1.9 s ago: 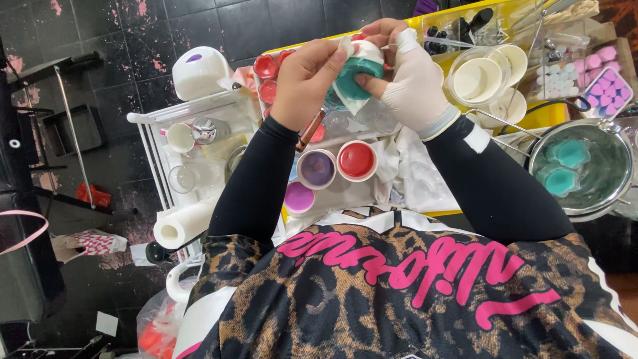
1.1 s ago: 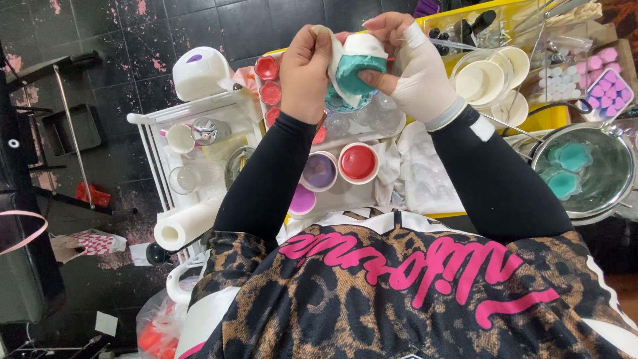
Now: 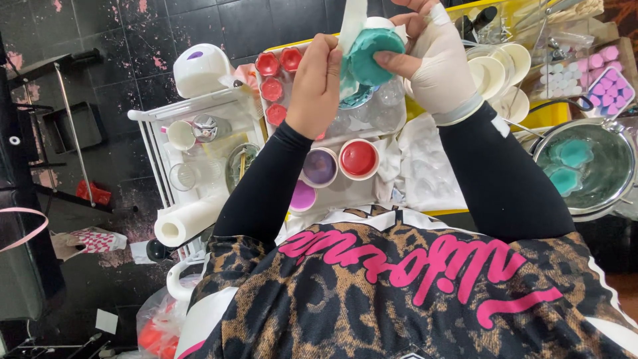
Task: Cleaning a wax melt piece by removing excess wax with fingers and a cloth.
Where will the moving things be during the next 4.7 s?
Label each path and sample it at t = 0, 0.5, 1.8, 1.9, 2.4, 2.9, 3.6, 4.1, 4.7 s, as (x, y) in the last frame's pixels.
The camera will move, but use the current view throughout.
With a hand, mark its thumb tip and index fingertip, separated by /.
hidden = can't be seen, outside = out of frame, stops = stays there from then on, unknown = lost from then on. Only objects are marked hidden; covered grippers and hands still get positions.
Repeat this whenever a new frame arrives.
torn white paper cup with teal residue: (351, 42) (344, 55) (323, 83) (322, 84) (320, 87) (312, 93) (291, 94) (284, 83) (292, 86)
round teal wax chunk: (376, 56) (377, 67) (352, 69) (354, 70) (366, 74) (372, 77) (379, 58) (337, 80) (340, 87)
left hand: (338, 50)/(336, 54) (322, 42)/(322, 50) (324, 45)/(335, 37) (323, 45)/(335, 37) (312, 48)/(334, 51) (295, 57)/(321, 57) (263, 60)/(292, 61) (246, 53)/(276, 44) (258, 62)/(285, 49)
right hand: (378, 60)/(395, 6) (381, 73)/(387, 8) (341, 98)/(358, 20) (346, 95)/(361, 19) (370, 85)/(362, 32) (390, 74)/(356, 39) (402, 70)/(379, 16) (347, 102)/(325, 67) (352, 102)/(332, 75)

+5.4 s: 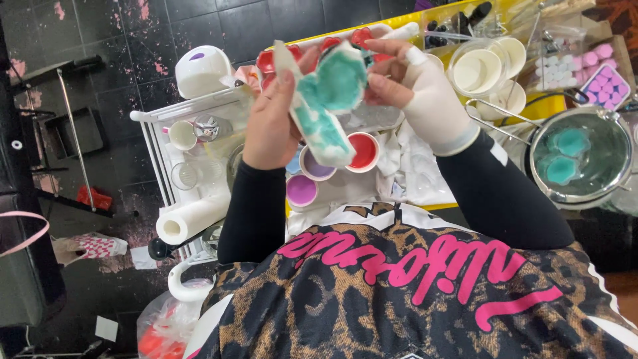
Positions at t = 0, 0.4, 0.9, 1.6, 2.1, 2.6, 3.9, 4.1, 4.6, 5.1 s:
torn white paper cup with teal residue: (324, 98) (415, 144) (464, 168) (476, 178) (468, 183) (467, 186) (454, 172) (455, 178) (378, 155) (330, 163)
left hand: (285, 71)/(315, 53) (383, 124)/(397, 136) (440, 193)/(447, 173) (444, 213)/(447, 201) (445, 225)/(443, 220) (442, 225)/(449, 220) (438, 211)/(441, 195) (435, 213)/(440, 195) (379, 204)/(375, 184) (340, 204)/(334, 187)
right hand: (374, 80)/(366, 47) (459, 117)/(456, 97) (509, 143)/(517, 156) (480, 211)/(488, 191) (453, 219)/(454, 196) (463, 220)/(458, 205) (455, 179)/(461, 183) (461, 171)/(469, 177) (433, 95)/(442, 92) (354, 64)/(338, 49)

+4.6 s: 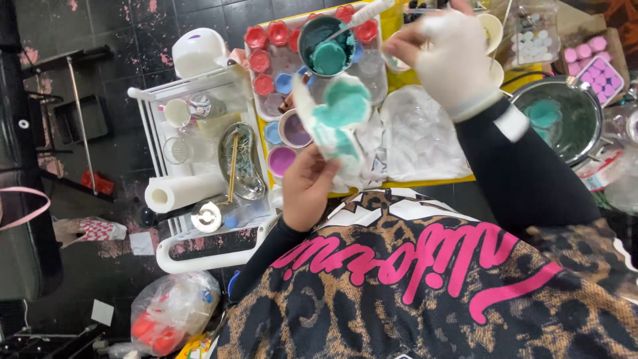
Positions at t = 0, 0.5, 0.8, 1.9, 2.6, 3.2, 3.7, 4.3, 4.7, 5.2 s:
torn white paper cup with teal residue: (335, 115) (289, 124) (295, 121) (287, 113) (283, 113) (326, 102) (271, 100) (269, 107) (275, 104) (294, 99)
white-handled metal spatula: (356, 20) (356, 20) (356, 20) (356, 20) (356, 20) (356, 20) (356, 20) outside outside (463, 1)
left hand: (337, 164)/(334, 144) (300, 165)/(294, 148) (304, 163)/(298, 145) (298, 154)/(290, 136) (293, 155)/(287, 136) (324, 146)/(323, 127) (286, 140)/(272, 119) (280, 144)/(272, 128) (284, 142)/(274, 123) (303, 139)/(292, 114)
right hand: (385, 50)/(394, 48) (320, 31)/(303, 16) (323, 37)/(317, 23) (361, 103)/(364, 98) (311, 29)/(308, 20) (333, 100)/(333, 80) (353, 1)/outside (350, 0)/outside (352, 3)/outside outside/(517, 20)

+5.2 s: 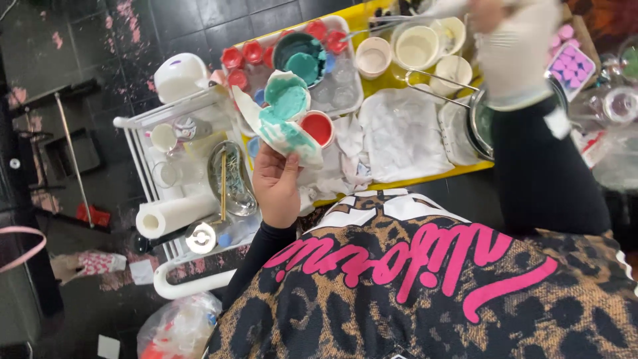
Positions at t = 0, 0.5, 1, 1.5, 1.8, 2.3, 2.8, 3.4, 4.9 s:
torn white paper cup with teal residue: (281, 118) (338, 102) (344, 108) (357, 113) (370, 114) (410, 118) (397, 126) (383, 126) (311, 118)
white-handled metal spatula: (431, 15) (603, 98) (519, 22) (461, 22) (446, 23) stops
left hand: (294, 155)/(281, 132) (341, 146)/(328, 116) (348, 150)/(337, 127) (358, 153)/(352, 134) (366, 157)/(361, 134) (388, 167)/(393, 152) (375, 169)/(379, 162) (360, 147)/(368, 164) (299, 149)/(317, 155)
right hand: (490, 7)/(483, 25) outside (500, 22)/(520, 18) (457, 27)/(480, 21) (468, 19)/(490, 19) (395, 146)/(399, 116) (386, 166)/(386, 150) (374, 163)/(373, 154) (327, 140)/(323, 121)

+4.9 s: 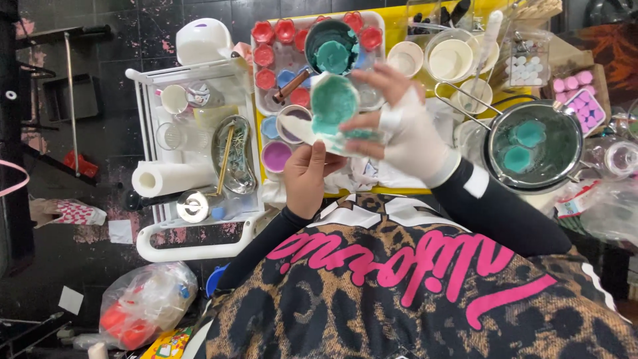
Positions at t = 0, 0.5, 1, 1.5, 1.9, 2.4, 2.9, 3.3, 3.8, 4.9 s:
torn white paper cup with teal residue: (334, 118) (364, 122) (340, 116) (238, 137) (232, 145) (226, 142) (226, 138) (223, 139) (231, 131) (251, 117)
round teal wax chunk: (332, 56) (332, 56) (332, 56) (332, 56) (332, 56) (332, 56) (332, 56) (332, 56) (361, 34) (348, 163)
small saucepan with wooden handle: (331, 47) (331, 47) (331, 47) (331, 47) (331, 47) (331, 47) (331, 47) (343, 46) (357, 33) (345, 166)
left hand: (317, 145)/(332, 155) (337, 145)/(351, 150) (325, 144)/(344, 143) (230, 169)/(243, 157) (223, 177)/(238, 170) (219, 172)/(234, 167) (216, 168)/(232, 161) (214, 169)/(229, 163) (222, 162)/(237, 159) (240, 149)/(253, 146)
right hand: (349, 143)/(349, 123) (357, 157)/(353, 150) (353, 149)/(352, 149) (333, 64)/(339, 55) (330, 45)/(334, 37) (329, 56)/(341, 53) (294, 74)/(295, 76) (296, 76)/(294, 73) (337, 79)/(321, 66) (387, 196)/(386, 195)

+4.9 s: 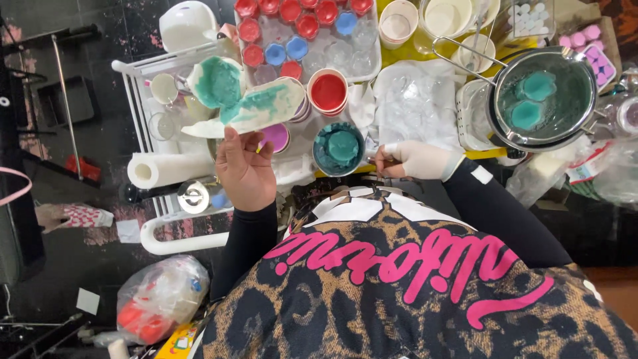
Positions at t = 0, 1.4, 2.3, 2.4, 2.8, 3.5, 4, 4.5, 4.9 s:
torn white paper cup with teal residue: (235, 101) (325, 119) (329, 125) (329, 124) (333, 121) (333, 118) (269, 115) (269, 118) (274, 118)
left hand: (226, 135)/(240, 131) (306, 145)/(320, 145) (323, 146)/(339, 139) (327, 147)/(342, 142) (338, 151)/(347, 142) (335, 148)/(353, 148) (278, 137)/(289, 127) stops
right hand: (384, 178)/(382, 176) (380, 133)/(377, 105) (344, 151)/(345, 135) (345, 151)/(345, 136) (345, 147)/(352, 135) (350, 148)/(352, 143) (349, 151)/(348, 139) (342, 148)/(348, 132) (344, 147)/(352, 128)

